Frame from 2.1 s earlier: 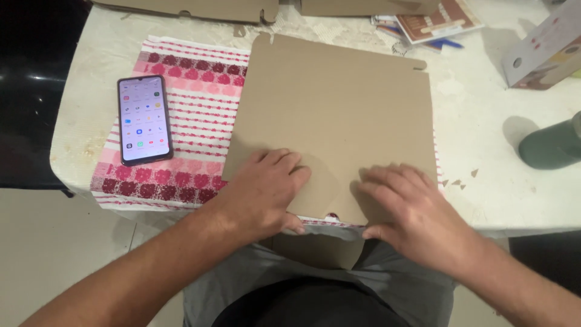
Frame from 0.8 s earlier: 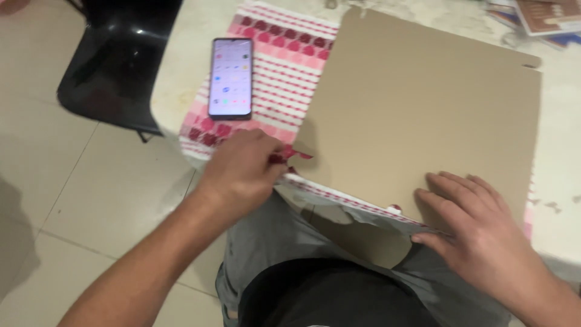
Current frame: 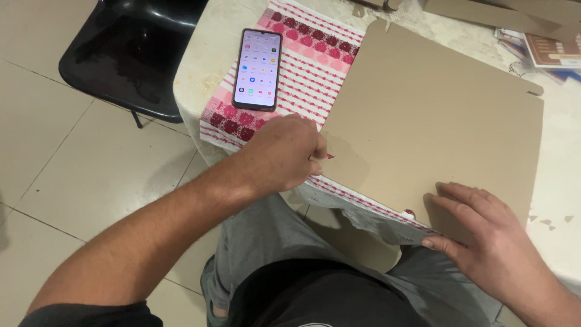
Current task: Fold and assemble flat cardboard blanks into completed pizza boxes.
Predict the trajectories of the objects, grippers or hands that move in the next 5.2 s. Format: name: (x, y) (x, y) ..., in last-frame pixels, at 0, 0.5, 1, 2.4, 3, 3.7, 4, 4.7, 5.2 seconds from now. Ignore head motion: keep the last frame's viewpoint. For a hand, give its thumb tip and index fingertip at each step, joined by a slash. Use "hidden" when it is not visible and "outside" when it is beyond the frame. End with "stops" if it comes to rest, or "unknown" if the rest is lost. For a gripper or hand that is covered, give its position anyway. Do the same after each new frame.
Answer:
brown cardboard pizza box blank: (436, 127) (439, 128) (441, 130) (449, 131) (451, 120) (457, 120) (450, 114) (438, 126) (449, 107)
left hand: (311, 166)/(314, 163) (315, 172)/(315, 158) (318, 183)/(318, 169) (327, 174)/(317, 169) (346, 173)/(350, 148) (369, 174)/(348, 183) (377, 179)/(371, 177) (400, 194)/(383, 190) (357, 171)/(352, 133)
right hand: (427, 246)/(437, 200) (428, 247)/(436, 203) (432, 241)/(436, 207) (406, 226)/(420, 188) (416, 189)/(413, 182) (442, 213)/(434, 196) (449, 199)/(439, 187) (414, 208)/(423, 201) (479, 200)/(493, 199)

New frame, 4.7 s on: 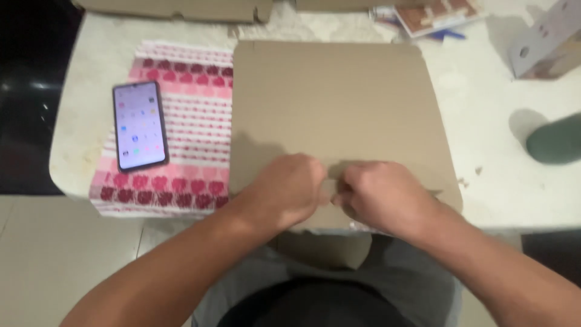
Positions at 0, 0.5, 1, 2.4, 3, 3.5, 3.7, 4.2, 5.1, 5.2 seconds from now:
brown cardboard pizza box blank: (336, 114) (338, 93) (330, 102) (364, 114) (351, 111) (341, 102) (341, 83) (339, 100) (337, 105) (340, 107)
left hand: (321, 194)/(307, 194) (275, 184)/(259, 147) (409, 182)/(390, 128) (289, 252)/(295, 272) (298, 207)/(300, 196) (334, 180)/(324, 190) (293, 170)/(286, 179) (337, 160)/(328, 184) (266, 191)/(246, 163) (283, 195)/(264, 153)
right hand: (342, 201)/(348, 191) (395, 174)/(409, 167) (429, 153)/(434, 161) (422, 203)/(426, 186) (391, 196)/(381, 183) (354, 187)/(353, 181) (390, 174)/(396, 166) (356, 192)/(364, 181) (409, 182)/(422, 171) (411, 181)/(426, 168)

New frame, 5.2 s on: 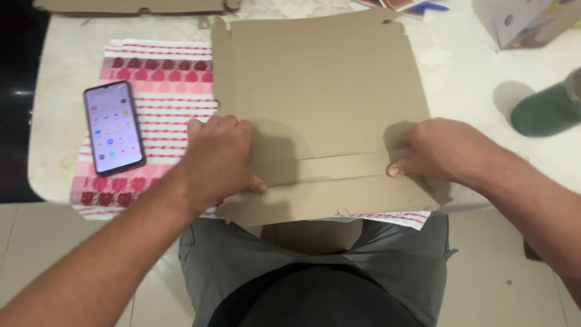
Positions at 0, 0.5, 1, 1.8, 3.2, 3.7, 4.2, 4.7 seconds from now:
brown cardboard pizza box blank: (322, 100) (320, 97) (336, 105) (339, 101) (347, 101) (346, 127) (318, 115) (321, 99)
left hand: (268, 192)/(247, 150) (396, 171)/(383, 131) (410, 184)/(400, 186) (285, 195)/(282, 191) (424, 174)/(427, 173) (245, 227)/(266, 201) (303, 194)/(301, 196) (270, 184)/(254, 174)
right hand: (397, 173)/(413, 160) (412, 147)/(408, 143) (455, 153)/(454, 119) (363, 180)/(352, 170) (490, 172)/(489, 134) (357, 207)/(348, 194) (329, 193)/(329, 195) (410, 169)/(418, 161)

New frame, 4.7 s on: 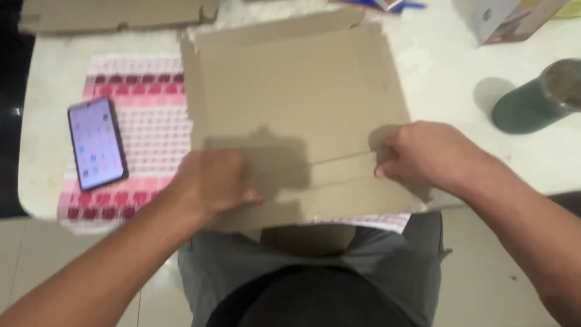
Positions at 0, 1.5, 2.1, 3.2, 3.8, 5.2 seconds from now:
brown cardboard pizza box blank: (295, 107) (250, 123) (268, 98) (274, 104) (276, 100) (297, 118)
left hand: (249, 194)/(234, 184) (289, 214)/(284, 217) (322, 187)/(322, 196) (341, 148)/(331, 157) (341, 140)/(338, 148) (274, 214)/(272, 214)
right hand: (386, 173)/(395, 164) (329, 227)/(330, 217) (341, 191)/(353, 192) (340, 200)/(372, 203) (337, 196)/(368, 204) (303, 224)/(296, 221)

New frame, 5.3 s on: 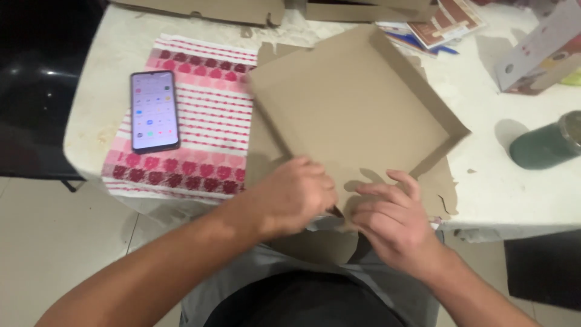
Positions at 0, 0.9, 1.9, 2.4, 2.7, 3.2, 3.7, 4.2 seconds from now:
brown cardboard pizza box blank: (356, 118) (306, 107) (311, 109) (306, 109) (312, 112) (311, 108) stops
left hand: (326, 205)/(327, 202) (354, 192)/(340, 202) (347, 209)/(346, 217) (353, 202)/(346, 207) (346, 207)/(341, 213) (350, 199)/(352, 199) (344, 193)/(343, 208) (349, 192)/(345, 209)
right hand: (351, 222)/(356, 224) (372, 199)/(376, 204) (372, 210)/(377, 215) (370, 208)/(371, 209) (368, 206)/(373, 208) (359, 203)/(361, 207) (372, 203)/(377, 206) (369, 199)/(377, 202)

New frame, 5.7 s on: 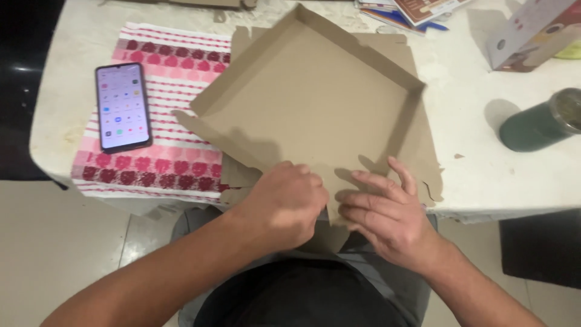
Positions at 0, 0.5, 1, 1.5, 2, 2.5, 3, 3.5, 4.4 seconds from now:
brown cardboard pizza box blank: (310, 107) (308, 97) (311, 94) (308, 93) (309, 94) (311, 91) (315, 125) (315, 96) (316, 92)
left hand: (315, 210)/(314, 208) (340, 181)/(334, 199) (345, 187)/(345, 195) (349, 187)/(348, 196) (347, 186)/(342, 194) (361, 192)/(350, 193) (224, 176)/(260, 160) (331, 194)/(324, 192) (341, 184)/(342, 192)
right hand: (343, 222)/(342, 213) (362, 194)/(366, 193) (360, 199)/(368, 201) (363, 196)/(373, 197) (359, 180)/(362, 187) (347, 192)/(374, 197) (409, 188)/(429, 136) (343, 211)/(346, 204) (352, 195)/(360, 197)

